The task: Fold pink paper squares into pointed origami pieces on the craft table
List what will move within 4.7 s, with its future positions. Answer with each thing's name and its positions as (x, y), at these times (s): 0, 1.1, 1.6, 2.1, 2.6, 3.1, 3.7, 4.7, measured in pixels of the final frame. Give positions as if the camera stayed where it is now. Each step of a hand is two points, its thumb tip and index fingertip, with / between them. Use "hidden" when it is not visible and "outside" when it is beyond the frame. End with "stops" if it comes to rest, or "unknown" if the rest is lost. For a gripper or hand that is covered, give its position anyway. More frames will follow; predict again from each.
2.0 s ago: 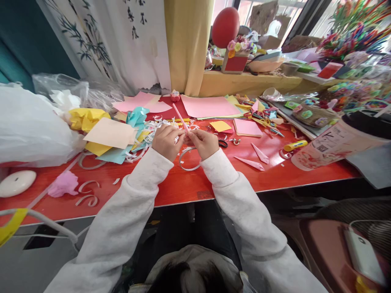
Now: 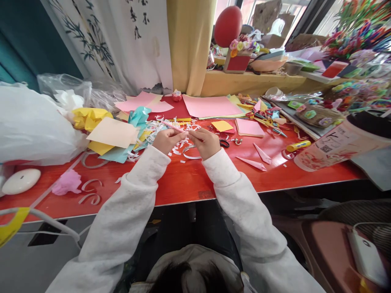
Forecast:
thin rolled pink paper stick: (181, 131) (182, 124) (182, 125) (181, 126) (181, 127) (180, 130) (184, 124) (183, 139)
thin white tape roll: (193, 152) (193, 159) (192, 159) (192, 159) (192, 159) (191, 160) (193, 166) (193, 166)
left hand: (188, 133)/(185, 137) (186, 135)/(185, 134) (186, 137)/(184, 137) (186, 138)/(184, 138) (185, 137)/(182, 139) (186, 138)/(182, 141) (179, 131)/(177, 136) (182, 139)/(182, 142)
right hand: (188, 135)/(184, 134) (190, 132)/(187, 138) (190, 132)/(187, 138) (189, 132)/(188, 140) (189, 133)/(189, 142) (189, 135)/(189, 143) (192, 130)/(192, 140) (184, 140)/(188, 148)

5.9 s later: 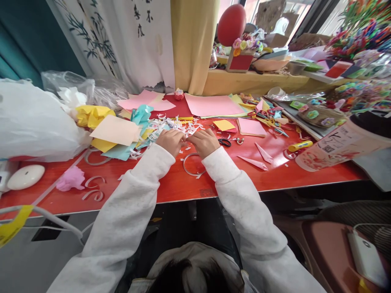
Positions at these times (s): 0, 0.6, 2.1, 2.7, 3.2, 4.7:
thin rolled pink paper stick: (185, 138) (180, 128) (188, 158) (197, 157) (331, 174) (232, 159)
pointed pink origami cone: (265, 154) (265, 154) (265, 154) (265, 154) (265, 154) (219, 152)
left hand: (186, 141)/(183, 141) (187, 135)/(182, 135) (185, 131)/(182, 137) (193, 131)/(192, 135) (267, 151)/(275, 145) (220, 139)/(223, 141)
right hand: (190, 140)/(186, 139) (184, 145)/(181, 132) (180, 149)/(182, 155) (189, 150)/(183, 143) (328, 173)/(319, 161) (234, 154)/(234, 142)

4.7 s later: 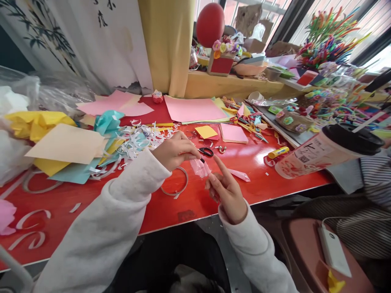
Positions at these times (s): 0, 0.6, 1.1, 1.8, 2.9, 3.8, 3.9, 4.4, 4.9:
thin rolled pink paper stick: (211, 178) (210, 192) (210, 191) (210, 196) (213, 192) (235, 235) (261, 236) (280, 232) (224, 208)
pointed pink origami cone: (199, 167) (200, 167) (199, 169) (201, 170) (206, 157) (220, 194) (254, 189) (279, 184) (213, 163)
pointed pink origami cone: (239, 174) (239, 174) (239, 174) (239, 174) (239, 174) (239, 174) (239, 174) (248, 168) (204, 169)
left hand: (197, 157)/(201, 158) (198, 157)/(202, 159) (198, 157)/(200, 160) (199, 157)/(202, 162) (212, 165)/(209, 165) (204, 213)/(211, 204) (206, 201)/(213, 192) (247, 172)/(248, 170) (207, 166)/(209, 164)
right hand: (213, 175)/(215, 156) (207, 179)/(203, 168) (207, 181)/(202, 169) (206, 182)/(202, 174) (210, 176)/(208, 174) (232, 214)/(230, 216) (256, 211)/(252, 209) (282, 202)/(283, 189) (220, 183)/(217, 168)

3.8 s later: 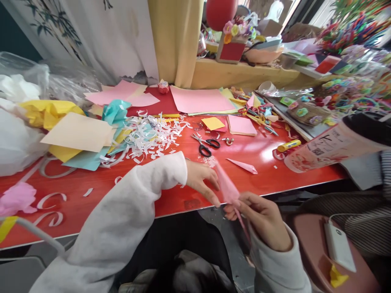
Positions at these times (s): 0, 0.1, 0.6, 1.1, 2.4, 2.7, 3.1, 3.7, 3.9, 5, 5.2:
thin rolled pink paper stick: (242, 224) (268, 226) (287, 223) (230, 198) (214, 199) (216, 198) (214, 198) (215, 197) (215, 197) (209, 203) (208, 205)
pointed pink origami cone: (227, 185) (263, 182) (293, 178) (223, 155) hidden hidden hidden hidden hidden hidden hidden
pointed pink origami cone: (244, 166) (244, 166) (260, 161) (214, 160) (202, 165) (204, 161) (204, 157) (204, 158) (204, 158) (208, 160) (207, 160)
left hand: (212, 202)/(218, 193) (213, 191)/(219, 183) (256, 164)/(256, 162) (215, 156)/(217, 154) (207, 158)/(208, 160) (213, 147)/(216, 141) (205, 137)/(204, 135) (205, 137)/(204, 132) (206, 138)/(204, 133) (216, 155)/(209, 156) (215, 156)/(209, 158)
right hand: (239, 204)/(237, 205) (264, 201)/(260, 200) (292, 194)/(293, 182) (228, 173)/(224, 158) (209, 167)/(202, 161) (209, 168)/(203, 161) (209, 168)/(206, 159) (209, 169)/(206, 160) (209, 169)/(207, 160) (214, 164)/(203, 162) (213, 164)/(202, 164)

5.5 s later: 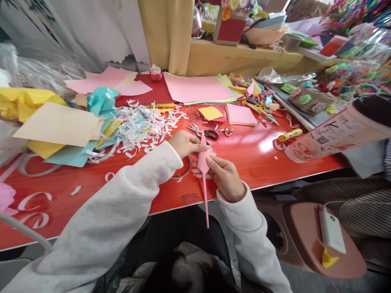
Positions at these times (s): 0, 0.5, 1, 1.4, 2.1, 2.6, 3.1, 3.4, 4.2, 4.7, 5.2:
thin rolled pink paper stick: (205, 201) (203, 200) (204, 196) (205, 198) (214, 182) (214, 186) (212, 189) (211, 191) (207, 174) (207, 168) (210, 167)
pointed pink origami cone: (203, 155) (205, 154) (206, 148) (203, 149) (209, 139) (207, 143) (204, 148) (203, 147) (198, 132) (197, 127) (202, 121)
left hand: (214, 148)/(206, 152) (216, 149)/(208, 151) (215, 154)/(205, 153) (213, 157)/(203, 158) (215, 145)/(205, 154) (215, 149)/(204, 151) (213, 139)/(208, 141) (211, 133)/(209, 135) (210, 135)/(204, 140) (213, 135)/(207, 141) (213, 137)/(209, 135)
right hand: (209, 158)/(199, 157) (205, 162)/(200, 160) (208, 159)/(203, 159) (208, 160)/(205, 162) (208, 159)/(204, 151) (209, 158)/(201, 158) (203, 162)/(200, 166) (202, 164)/(198, 168) (204, 164)/(197, 164) (204, 163)/(198, 163) (211, 158)/(201, 157)

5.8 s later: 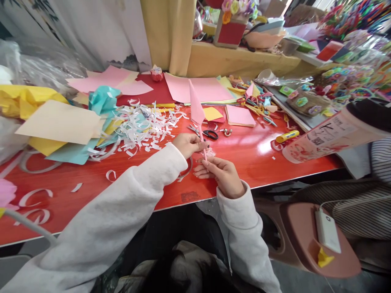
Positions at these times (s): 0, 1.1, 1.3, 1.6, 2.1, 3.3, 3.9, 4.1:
thin rolled pink paper stick: (204, 151) (210, 159) (212, 157) (212, 159) (224, 154) (233, 164) stops
pointed pink origami cone: (196, 106) (225, 122) (233, 118) (235, 122) (261, 126) (207, 129) stops
thin white tape roll: (182, 168) hidden hidden hidden hidden (185, 151) (188, 136) (186, 150)
left hand: (217, 145)/(206, 148) (216, 166)/(215, 166) (217, 167)/(214, 170) (214, 168)/(212, 172) (217, 173)/(218, 173) (196, 139)/(192, 138) (182, 121)/(187, 111) (190, 135)/(188, 132)
right hand: (205, 161)/(199, 162) (212, 158)/(211, 149) (214, 157)/(213, 148) (211, 159)/(210, 152) (223, 157)/(222, 154) (192, 150)/(192, 136) (194, 140)/(187, 139) (191, 144)/(184, 142)

